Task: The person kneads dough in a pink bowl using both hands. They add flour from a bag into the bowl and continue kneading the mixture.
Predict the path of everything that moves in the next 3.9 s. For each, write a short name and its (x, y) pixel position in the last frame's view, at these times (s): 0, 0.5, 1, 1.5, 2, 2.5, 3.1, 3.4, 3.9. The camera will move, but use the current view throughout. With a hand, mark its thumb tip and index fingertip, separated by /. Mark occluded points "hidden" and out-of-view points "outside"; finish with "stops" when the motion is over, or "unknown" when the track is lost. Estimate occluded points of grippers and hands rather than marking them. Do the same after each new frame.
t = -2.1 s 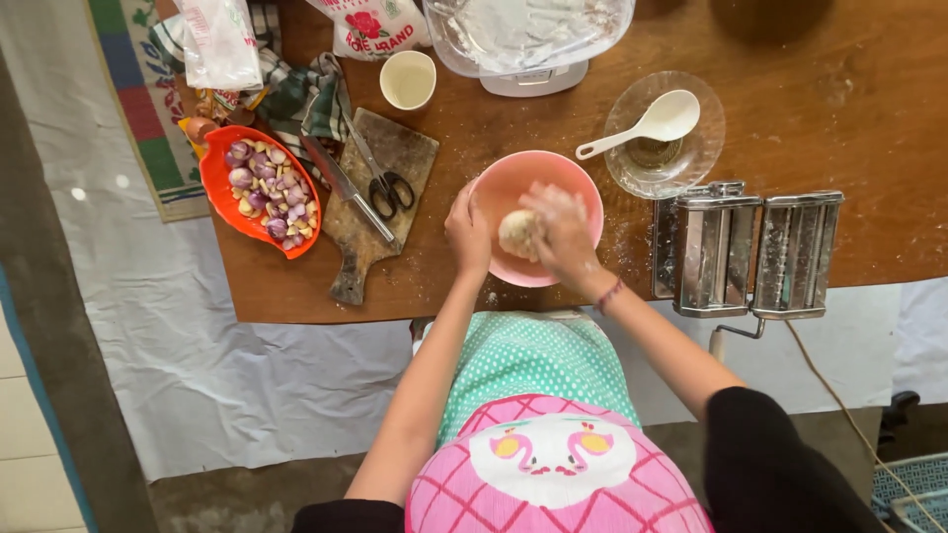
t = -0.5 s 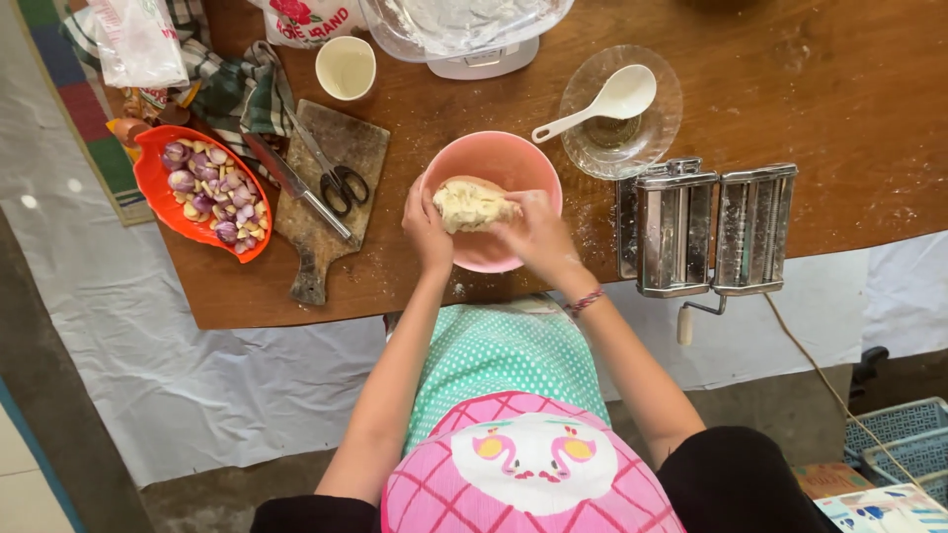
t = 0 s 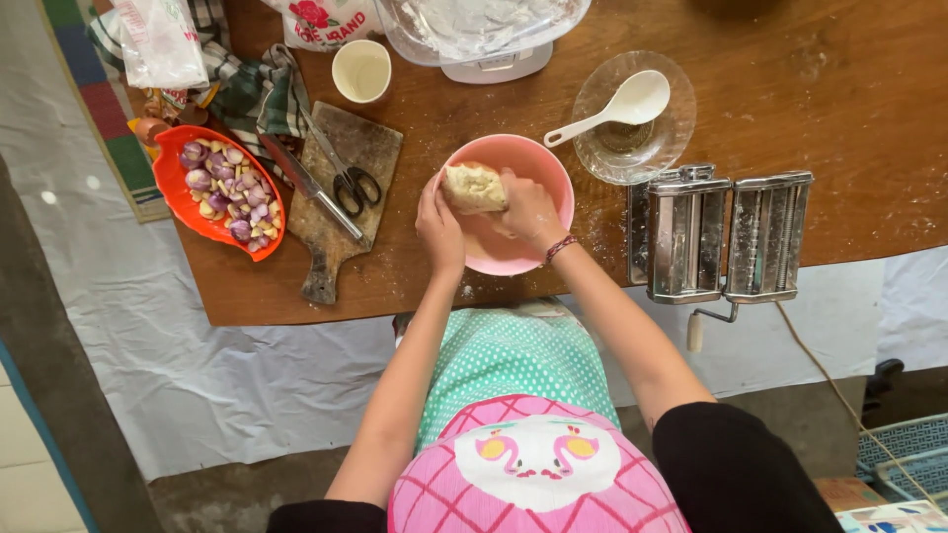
pale dough: (476, 188) (523, 212) (503, 199) (502, 196) (498, 198) (492, 236) (498, 207) (492, 202) (492, 212)
right hand: (485, 220)/(499, 180) (524, 233)/(546, 225) (478, 215)/(492, 167) (457, 190)/(468, 178) (452, 180)/(459, 173) (490, 220)/(509, 223) (444, 198)/(453, 195) (441, 186)/(456, 189) (500, 226)/(527, 205)

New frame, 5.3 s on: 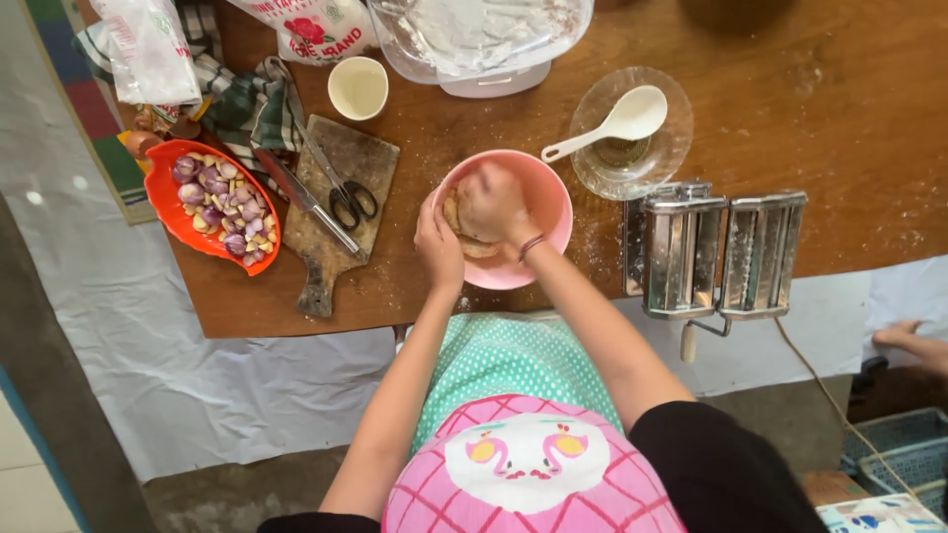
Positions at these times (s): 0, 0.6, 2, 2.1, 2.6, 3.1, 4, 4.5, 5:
pale dough: (474, 219) (484, 210) (482, 200) (482, 196) (481, 191) (488, 209) (493, 226) (493, 226) (506, 219)
left hand: (437, 207)/(440, 190) (437, 209)/(438, 192) (491, 236)/(493, 193) (483, 229)/(492, 191) (487, 194)/(508, 157) (495, 196)/(504, 175) (476, 196)/(480, 201) (471, 194)/(475, 200) (481, 220)/(473, 191)
right hand: (468, 182)/(469, 180) (524, 241)/(527, 213) (498, 263)/(498, 196) (484, 253)/(496, 192) (467, 245)/(500, 166) (495, 244)/(507, 188) (505, 248)/(503, 225) (517, 260)/(511, 247) (523, 254)/(516, 215)

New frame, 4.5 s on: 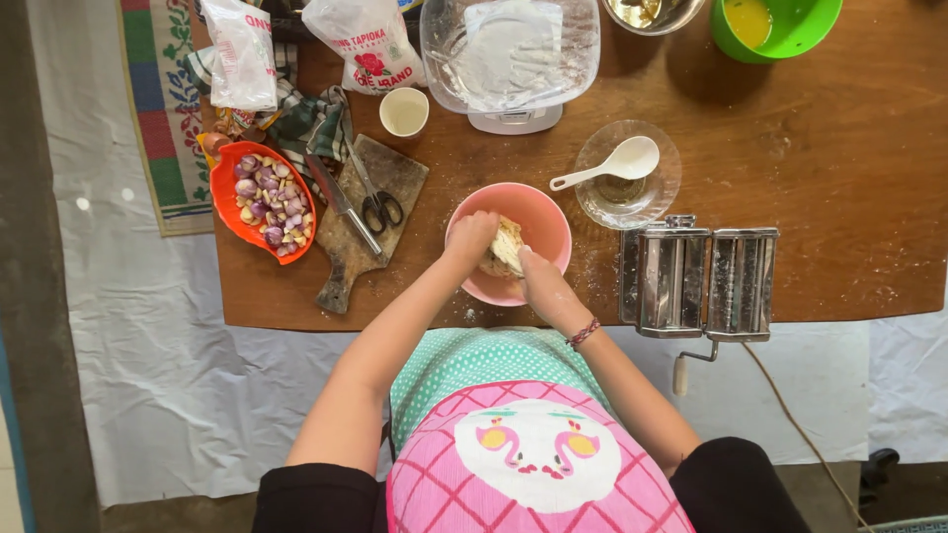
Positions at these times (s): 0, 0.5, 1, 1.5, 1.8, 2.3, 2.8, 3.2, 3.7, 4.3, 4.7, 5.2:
pale dough: (504, 247) (516, 238) (514, 236) (514, 217) (516, 221) (517, 218) (515, 226) (524, 228) (497, 222) (508, 231) (513, 230) (500, 221)
left hand: (486, 220)/(489, 226) (493, 243)/(489, 217) (503, 224)/(507, 218) (524, 219)/(512, 199) (520, 218)/(515, 222) (491, 191)/(510, 216) (531, 243)/(522, 224) (524, 245)/(525, 225) (502, 208)/(504, 202) (525, 229)/(522, 226) (534, 225)/(525, 244) (474, 185)/(515, 207)
right hand: (523, 274)/(518, 263) (530, 261)/(525, 228) (547, 200)/(534, 242) (513, 218)/(517, 198) (515, 215)/(513, 206) (531, 209)/(521, 207) (528, 202)/(517, 209) (554, 200)/(540, 205) (505, 259)/(490, 235) (511, 228)/(516, 228) (546, 199)/(531, 223) (524, 238)/(516, 208)

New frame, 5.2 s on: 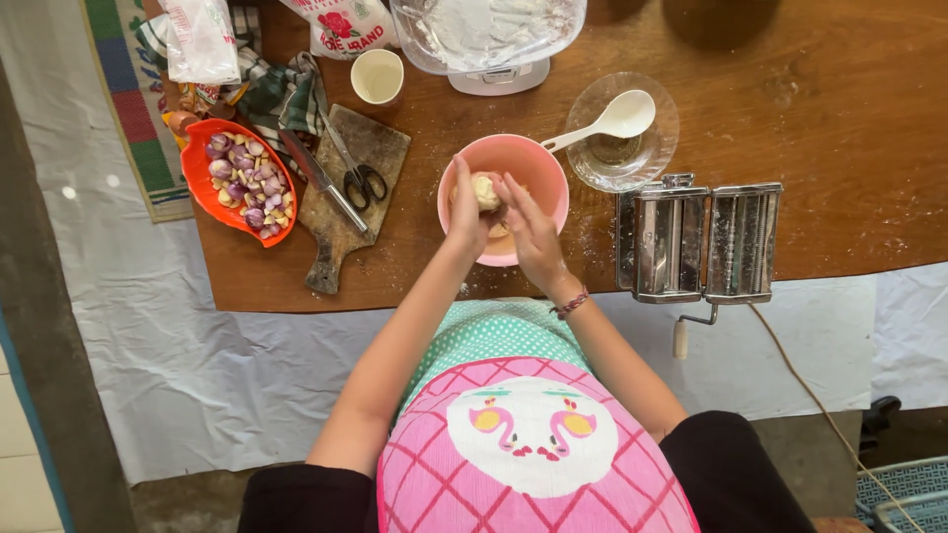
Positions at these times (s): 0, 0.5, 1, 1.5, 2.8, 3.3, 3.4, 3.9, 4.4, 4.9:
pale dough: (484, 192) (487, 204) (479, 197) (497, 194) (472, 201) (493, 201) (494, 201) (494, 209) (494, 215) (491, 205)
pink bowl: (502, 200) (502, 200) (502, 200) (502, 200) (502, 200) (502, 200) (502, 200) (510, 204) (511, 181) (504, 192)
left hand: (455, 155)/(501, 176) (480, 157)/(514, 182) (507, 190)/(510, 233) (480, 159)/(509, 166) (471, 199)/(457, 171) (479, 228)/(505, 208) (489, 218)/(503, 202) (516, 213)/(521, 192) (526, 194)/(514, 198) (533, 174)/(520, 183)
right hand: (510, 209)/(500, 178) (474, 229)/(485, 175) (523, 168)/(513, 199) (526, 191)/(504, 171) (474, 166)/(489, 181) (519, 183)/(510, 193) (521, 179)/(510, 187) (546, 174)/(532, 171) (535, 187)/(528, 176) (551, 178)/(549, 170)

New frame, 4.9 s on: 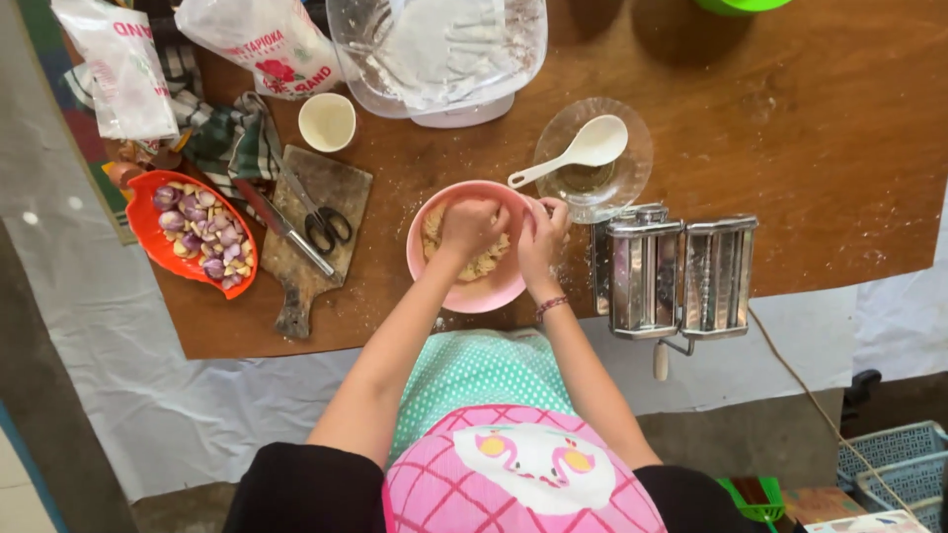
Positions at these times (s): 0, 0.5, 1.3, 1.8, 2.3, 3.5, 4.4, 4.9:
pale dough: (465, 243) (478, 260) (474, 246) (477, 244) (474, 252) (474, 225) (459, 246) (475, 226)
left hand: (507, 210)/(494, 219) (489, 276)/(497, 250) (518, 241)/(494, 232) (521, 228)/(496, 222) (509, 263)/(503, 234) (513, 208)/(489, 199) (509, 255)/(505, 229) (506, 226)/(507, 192)
right hand: (526, 212)/(524, 203) (530, 208)/(526, 200) (529, 213)/(526, 199) (533, 213)/(527, 197) (528, 203)/(521, 187) (534, 209)/(527, 196) (519, 205)/(511, 185) (521, 203)/(509, 184)

